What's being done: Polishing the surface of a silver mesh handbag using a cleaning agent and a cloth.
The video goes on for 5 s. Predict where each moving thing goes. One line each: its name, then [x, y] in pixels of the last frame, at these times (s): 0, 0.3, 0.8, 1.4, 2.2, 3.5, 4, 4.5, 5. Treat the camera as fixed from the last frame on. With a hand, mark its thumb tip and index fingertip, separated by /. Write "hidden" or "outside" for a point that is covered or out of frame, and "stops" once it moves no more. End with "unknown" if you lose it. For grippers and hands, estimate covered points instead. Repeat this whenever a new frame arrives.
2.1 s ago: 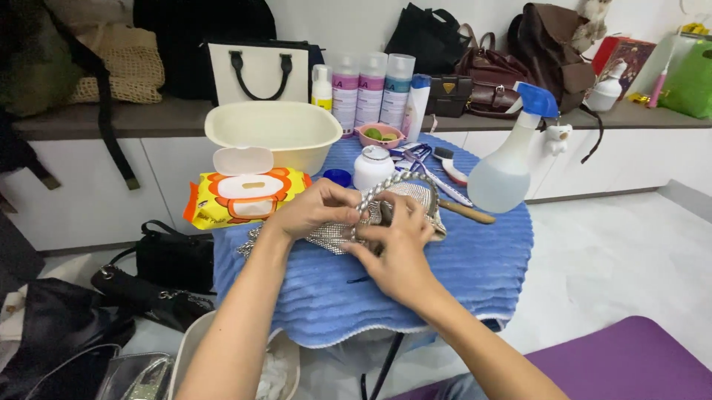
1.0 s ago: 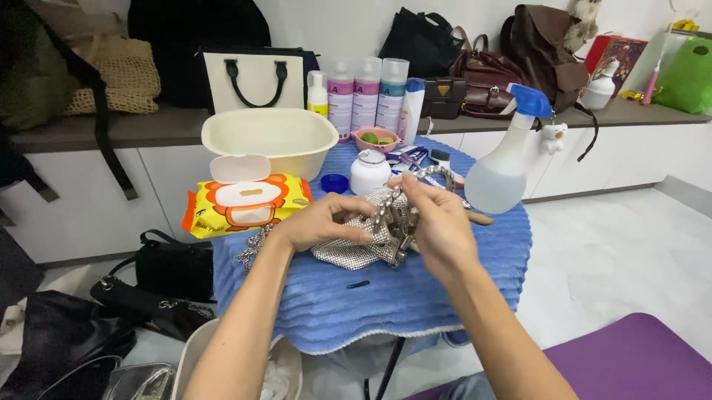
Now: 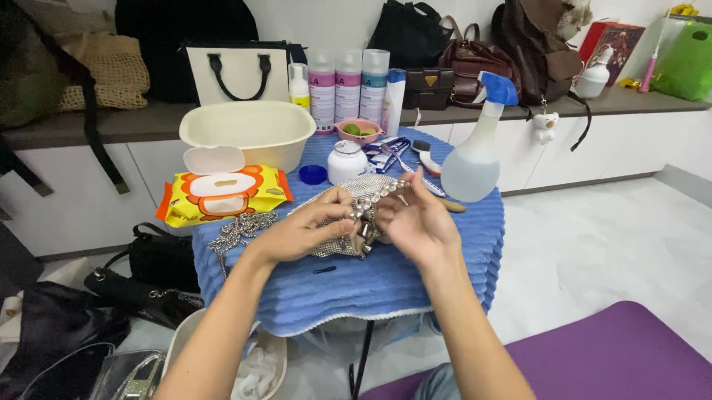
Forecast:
left hand: [357, 227]/[354, 241] [357, 233]/[351, 244] [355, 232]/[353, 247] [338, 215]/[336, 238] [345, 221]/[342, 244] [342, 220]/[338, 242] [341, 220]/[333, 241] stops
right hand: [418, 168]/[402, 175] [372, 186]/[369, 203] [417, 178]/[402, 181] [389, 181]/[388, 158] [403, 220]/[408, 222] [412, 201]/[415, 220] [460, 132]/[407, 196] [350, 131]/[349, 185] [424, 156]/[419, 165]

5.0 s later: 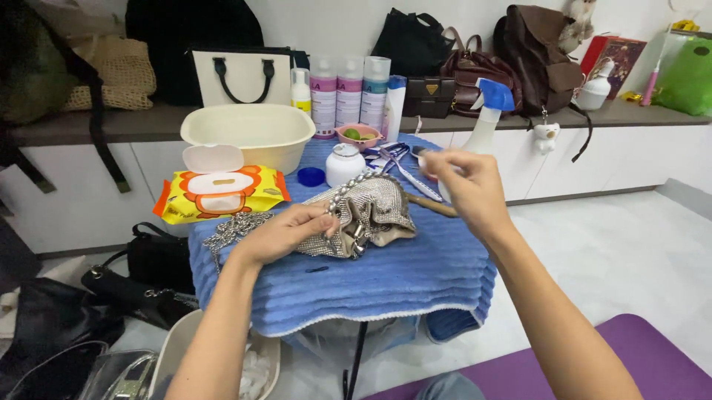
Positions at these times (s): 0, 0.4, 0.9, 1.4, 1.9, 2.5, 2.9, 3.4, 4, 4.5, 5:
right hand: [421, 157]/[416, 167] [401, 209]/[389, 196] [395, 223]/[404, 227] [394, 206]/[397, 207] [402, 196]/[398, 214] [395, 184]/[398, 214] [397, 200]/[393, 220] [391, 191]/[391, 211] [379, 187]/[370, 191] [358, 197]/[347, 193] [378, 193]/[365, 190]

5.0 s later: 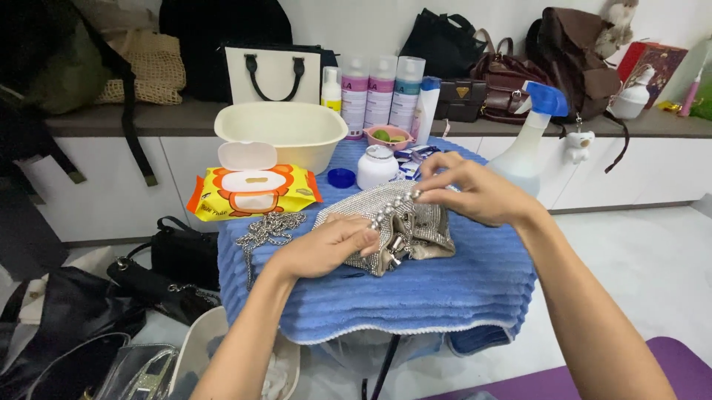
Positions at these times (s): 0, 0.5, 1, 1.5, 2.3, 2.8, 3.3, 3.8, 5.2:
left hand: [378, 232]/[361, 257] [379, 236]/[360, 259] [380, 236]/[361, 258] [377, 234]/[362, 258] [377, 238]/[363, 263] [378, 238]/[362, 265] [380, 251]/[359, 273] [379, 250]/[357, 273] [375, 244]/[358, 273]
right hand: [421, 200]/[407, 196] [419, 206]/[410, 204] [378, 230]/[366, 227] [401, 214]/[384, 202] [395, 215]/[389, 203] [460, 194]/[449, 207] [429, 209]/[410, 200] [403, 239]/[391, 214] [412, 234]/[432, 201]

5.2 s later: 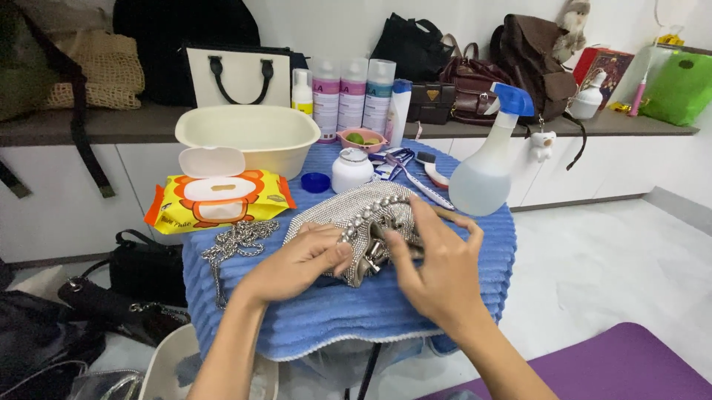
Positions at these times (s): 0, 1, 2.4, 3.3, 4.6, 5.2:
left hand: [352, 247]/[335, 278] [350, 244]/[338, 274] [347, 248]/[344, 273] [348, 253]/[335, 276] [289, 197]/[302, 216] [365, 285]/[358, 290]
right hand: [388, 235]/[407, 201] [364, 221]/[353, 211] [383, 205]/[372, 200] [325, 247]/[323, 239] [339, 253]/[339, 258] [368, 299]/[370, 288]

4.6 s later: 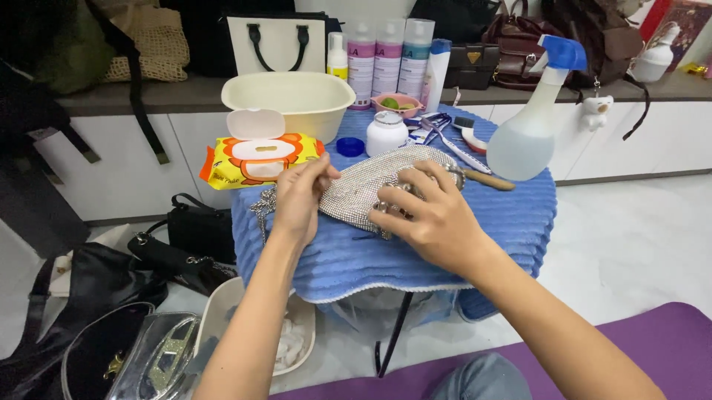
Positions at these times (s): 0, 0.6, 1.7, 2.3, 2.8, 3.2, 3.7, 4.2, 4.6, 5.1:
silver mesh handbag: [387, 189] [393, 192] [403, 182] [406, 213] [401, 212] [413, 199] [410, 203] [432, 201] [419, 193] [417, 211]
left hand: [327, 156]/[340, 174] [400, 239]/[393, 245] [366, 96]/[374, 106] [416, 158]/[392, 165] [425, 167]/[407, 166] [457, 143]/[441, 107] [419, 137]/[416, 112] [437, 216]/[451, 211] [412, 161]/[425, 154] [420, 230]/[431, 232]
right hand: [376, 207]/[375, 212] [403, 252]/[405, 242] [437, 111]/[425, 123] [435, 140]/[436, 133] [444, 149]/[430, 167] [413, 177]/[418, 150] [428, 135]/[416, 128] [449, 89]/[445, 94] [389, 117]/[385, 117] [365, 134]/[387, 143]

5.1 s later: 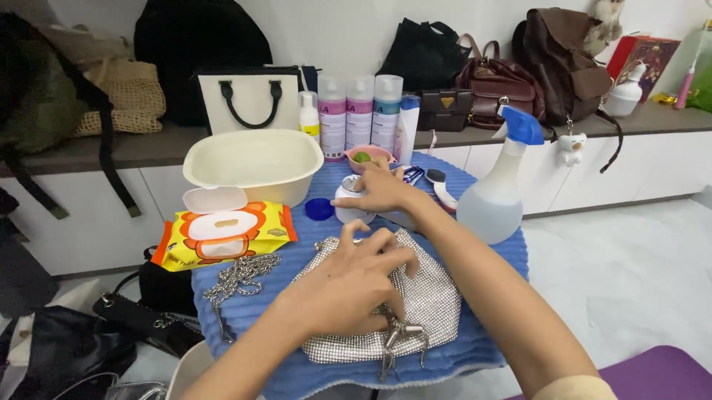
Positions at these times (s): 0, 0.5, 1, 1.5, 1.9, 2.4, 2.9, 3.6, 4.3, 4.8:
silver mesh handbag: [380, 300] [377, 306] [379, 307] [368, 305] stops
left hand: [384, 321]/[395, 323] [384, 284]/[385, 285] [380, 258]/[396, 265] [369, 261]/[392, 264] [360, 255]/[386, 256] [362, 258]/[381, 266] [387, 273]/[389, 274] [385, 274]/[389, 271] [375, 263]/[385, 259] [377, 263]/[386, 266]
right hand: [332, 205]/[358, 208] [363, 175]/[375, 164] [407, 281]/[410, 269] [364, 321]/[385, 265] [393, 294]/[397, 293] [365, 298]/[385, 285] [388, 291]/[415, 267] [396, 291]/[423, 263] [372, 299]/[383, 291] [415, 340]/[410, 326]

